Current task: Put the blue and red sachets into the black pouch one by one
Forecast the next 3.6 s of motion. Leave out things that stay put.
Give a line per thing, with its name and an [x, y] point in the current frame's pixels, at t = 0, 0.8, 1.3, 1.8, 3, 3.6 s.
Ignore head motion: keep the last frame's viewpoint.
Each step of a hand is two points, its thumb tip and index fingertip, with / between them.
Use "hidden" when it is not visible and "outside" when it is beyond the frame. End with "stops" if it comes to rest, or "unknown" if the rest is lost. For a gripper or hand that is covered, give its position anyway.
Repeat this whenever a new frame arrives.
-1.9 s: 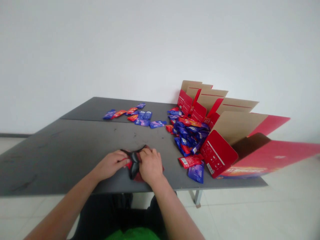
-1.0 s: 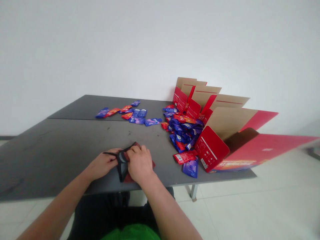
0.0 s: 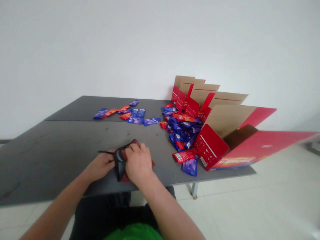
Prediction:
dark red and black cloth pouch: [124, 163] [147, 156] [144, 157] [145, 157] [150, 170] [149, 165]
red sachet: hidden [131, 159] [130, 159] [131, 159] [125, 145] [182, 117]
left hand: [122, 161]/[120, 167] [123, 161]/[119, 169] [123, 160]/[120, 169] [123, 160]/[121, 168] [120, 137]/[122, 142] [181, 113]/[177, 114]
right hand: [131, 154]/[130, 155] [148, 149]/[148, 152] [147, 151]/[146, 153] [145, 150]/[146, 153] [152, 160]/[150, 161] [149, 160]/[149, 161]

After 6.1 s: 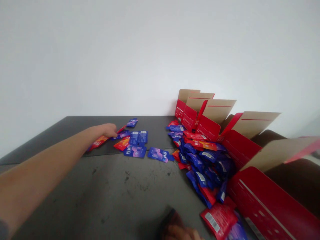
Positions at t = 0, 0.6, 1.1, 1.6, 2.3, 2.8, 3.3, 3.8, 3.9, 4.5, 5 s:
dark red and black cloth pouch: hidden hidden outside outside outside outside outside [170, 239] outside outside outside
red sachet: [120, 130] [112, 133] [108, 228] outside outside outside outside outside outside outside outside
left hand: [118, 138]/[112, 137] [108, 136]/[104, 134] [104, 235]/[94, 239] outside outside outside outside outside outside outside outside

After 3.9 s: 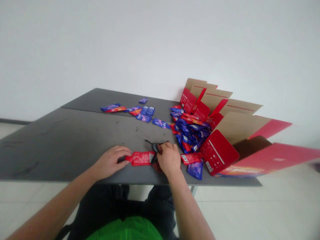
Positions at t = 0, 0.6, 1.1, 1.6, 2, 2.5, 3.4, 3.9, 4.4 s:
dark red and black cloth pouch: [158, 157] [147, 155] [143, 156] [140, 161] [144, 157] [139, 158] [163, 167] [154, 167] [155, 169]
red sachet: [141, 159] [135, 158] [132, 159] [131, 159] [133, 159] [128, 158] [141, 158] [137, 158] [136, 159]
left hand: [130, 160]/[132, 156] [129, 160]/[132, 157] [129, 161]/[132, 157] [129, 161]/[132, 157] [129, 161]/[132, 157] [129, 161]/[132, 158] [129, 161]/[131, 157] [130, 164]/[131, 156] [127, 168]/[130, 159]
right hand: [157, 149]/[156, 150] [148, 151]/[148, 150] [145, 152]/[146, 151] [145, 155]/[146, 154] [148, 154]/[147, 152] [143, 154]/[143, 154] [165, 161]/[163, 160] [150, 164]/[156, 160] [150, 167]/[155, 162]

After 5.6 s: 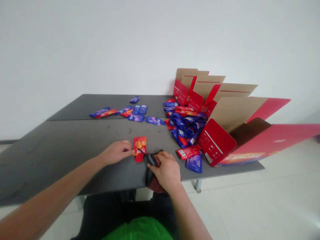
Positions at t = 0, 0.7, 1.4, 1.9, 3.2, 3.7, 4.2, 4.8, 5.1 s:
dark red and black cloth pouch: [155, 171] [123, 184] [131, 157] [140, 154] [123, 162] [140, 153] [131, 153] [120, 164] [144, 151]
red sachet: [140, 148] [135, 147] [122, 159] [126, 156] hidden [126, 159] [121, 161] [126, 159] [128, 159]
left hand: [136, 151]/[127, 157] [124, 158]/[125, 157] [122, 157]/[122, 160] [120, 158]/[118, 162] [118, 163]/[121, 165] [119, 163]/[115, 169] [118, 163]/[117, 167] [117, 163]/[120, 165] [119, 163]/[118, 167]
right hand: [151, 165]/[153, 160] [117, 179]/[121, 169] [128, 154]/[126, 149] [139, 150]/[142, 147] [124, 160]/[124, 153] [140, 147]/[141, 147] [133, 145]/[134, 145] [122, 157]/[124, 157] [142, 143]/[144, 146]

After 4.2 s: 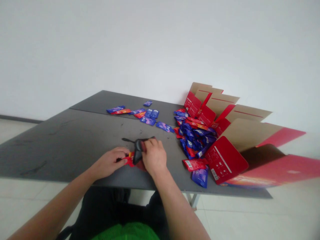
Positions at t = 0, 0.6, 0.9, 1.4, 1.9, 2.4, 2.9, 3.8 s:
dark red and black cloth pouch: [141, 153] [130, 162] [153, 154] [147, 153] [141, 155] [133, 158] [138, 155] [149, 156]
right hand: [144, 146]/[145, 147] [133, 155]/[134, 156] [153, 145]/[153, 149] [149, 145]/[150, 148] [144, 148]/[145, 149] [139, 152]/[139, 152] [142, 149]/[142, 149] [150, 150]/[150, 151]

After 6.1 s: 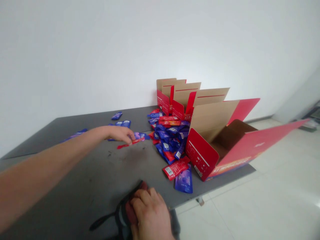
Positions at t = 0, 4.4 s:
dark red and black cloth pouch: [130, 213] [83, 209]
right hand: [130, 212]/[130, 208] [87, 199]/[90, 193]

